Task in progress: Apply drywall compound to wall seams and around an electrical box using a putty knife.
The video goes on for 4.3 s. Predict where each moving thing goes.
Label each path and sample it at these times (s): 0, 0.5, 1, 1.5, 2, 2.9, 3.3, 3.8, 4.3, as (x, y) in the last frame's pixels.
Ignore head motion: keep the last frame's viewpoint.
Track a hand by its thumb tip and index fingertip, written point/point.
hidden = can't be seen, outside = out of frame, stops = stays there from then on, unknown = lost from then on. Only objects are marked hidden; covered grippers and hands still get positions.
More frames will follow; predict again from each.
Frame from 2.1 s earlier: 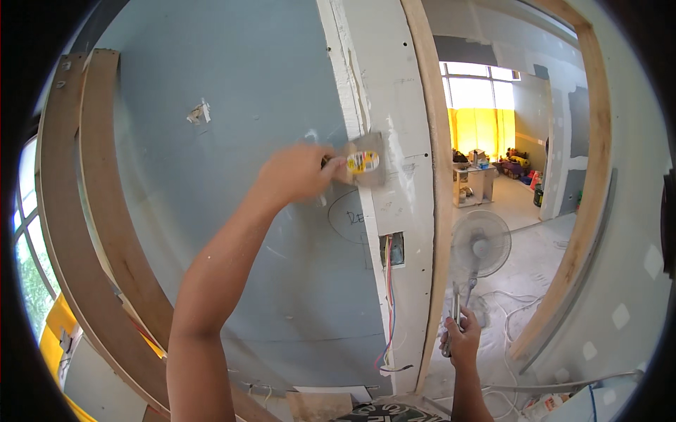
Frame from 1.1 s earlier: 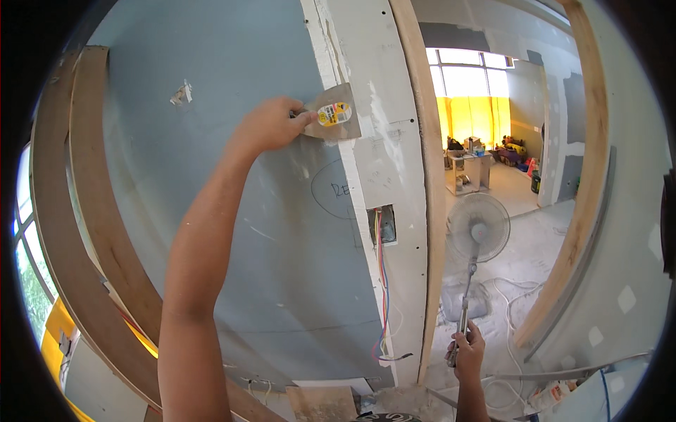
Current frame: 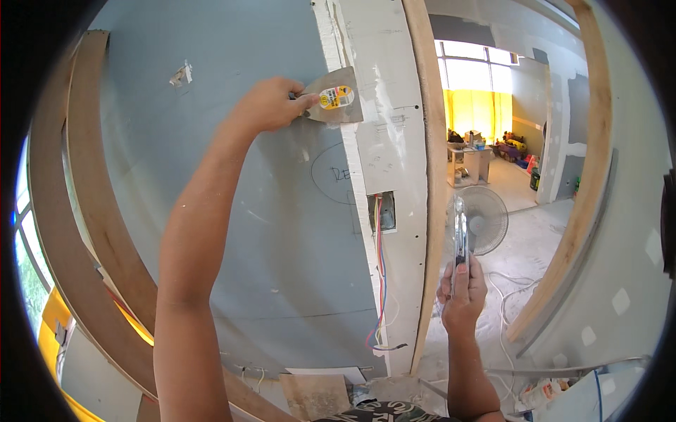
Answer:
putty knife with yellow label: (332, 98) (331, 98) (333, 97) (331, 96) (335, 96) (336, 98) (337, 104) (336, 97) (344, 147)
silver utility knife: (461, 245) (439, 254) (430, 259) (431, 183) (381, 110) (372, 121) (379, 152) (380, 160) (379, 154)
left hand: (316, 94)/(299, 104) (318, 92)/(298, 108) (320, 93)/(298, 108) (320, 91)/(296, 105) (326, 93)/(301, 104) (320, 92)/(299, 104) (319, 92)/(297, 106) (317, 91)/(298, 98) (333, 146)/(313, 151)
right hand: (463, 259)/(454, 252) (443, 271)/(436, 263) (435, 277)/(428, 271) (433, 205)/(437, 181) (384, 126)/(385, 94) (375, 147)/(376, 110) (383, 174)/(381, 140) (385, 179)/(383, 144) (382, 180)/(385, 143)

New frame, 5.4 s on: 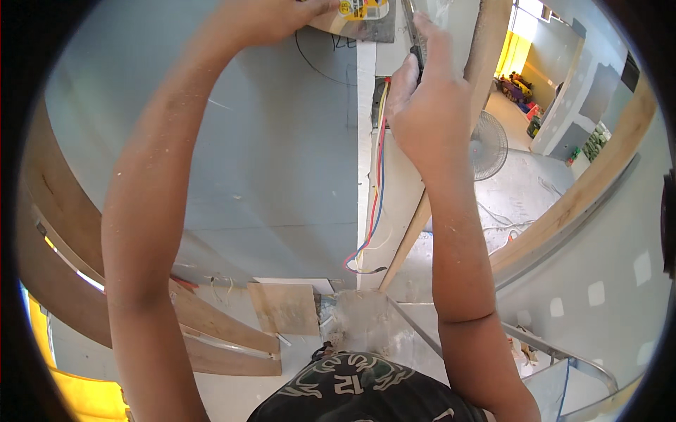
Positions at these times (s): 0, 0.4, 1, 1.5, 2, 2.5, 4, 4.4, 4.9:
putty knife with yellow label: (359, 13) (360, 28) (364, 32) (362, 34) (361, 47) hidden (362, 47) (347, 181) (362, 199)
silver utility knife: (414, 42) (411, 86) (411, 102) (411, 96) (409, 97) (408, 110) (457, 133) (442, 9) outside
bunch of red, blue and yellow wires: (377, 185) (377, 185) (377, 185) (377, 185) (377, 185) (377, 185) (377, 185) (377, 185) (359, 154)
left hand: (329, 2)/(302, 10) (333, 1)/(305, 9) (333, 1)/(303, 13) (339, 23)/(308, 30) (341, 37)/(313, 43) (333, 34)/(308, 38) (342, 39)/(315, 42) (328, 183)/(325, 169) (354, 203)/(351, 173)
right hand: (409, 60)/(421, 20) (410, 103)/(419, 62) (413, 130)/(417, 91) (414, 125)/(420, 85) (411, 124)/(419, 85) (406, 127)/(421, 83) (457, 164)/(479, 124) (445, 26)/(456, 19) outside

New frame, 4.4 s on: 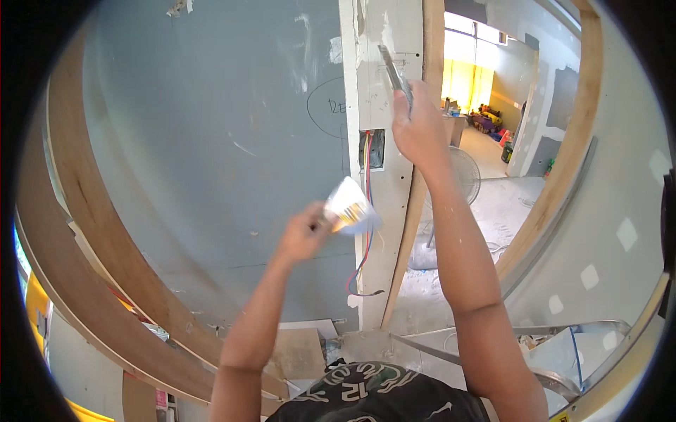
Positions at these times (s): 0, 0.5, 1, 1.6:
putty knife with yellow label: (345, 211) (357, 227) (355, 233) (352, 236)
silver utility knife: (397, 80) (390, 41) stops
bunch of red, blue and yellow wires: (368, 216) (351, 194) (348, 198) (351, 202)
left hand: (332, 213)/(328, 204) (352, 229)/(346, 208) (348, 235)/(344, 213) (346, 238)/(344, 216)
right hand: (399, 92)/(407, 84) (389, 53)/(400, 49) (380, 53)/(394, 53) (386, 52)/(398, 51)

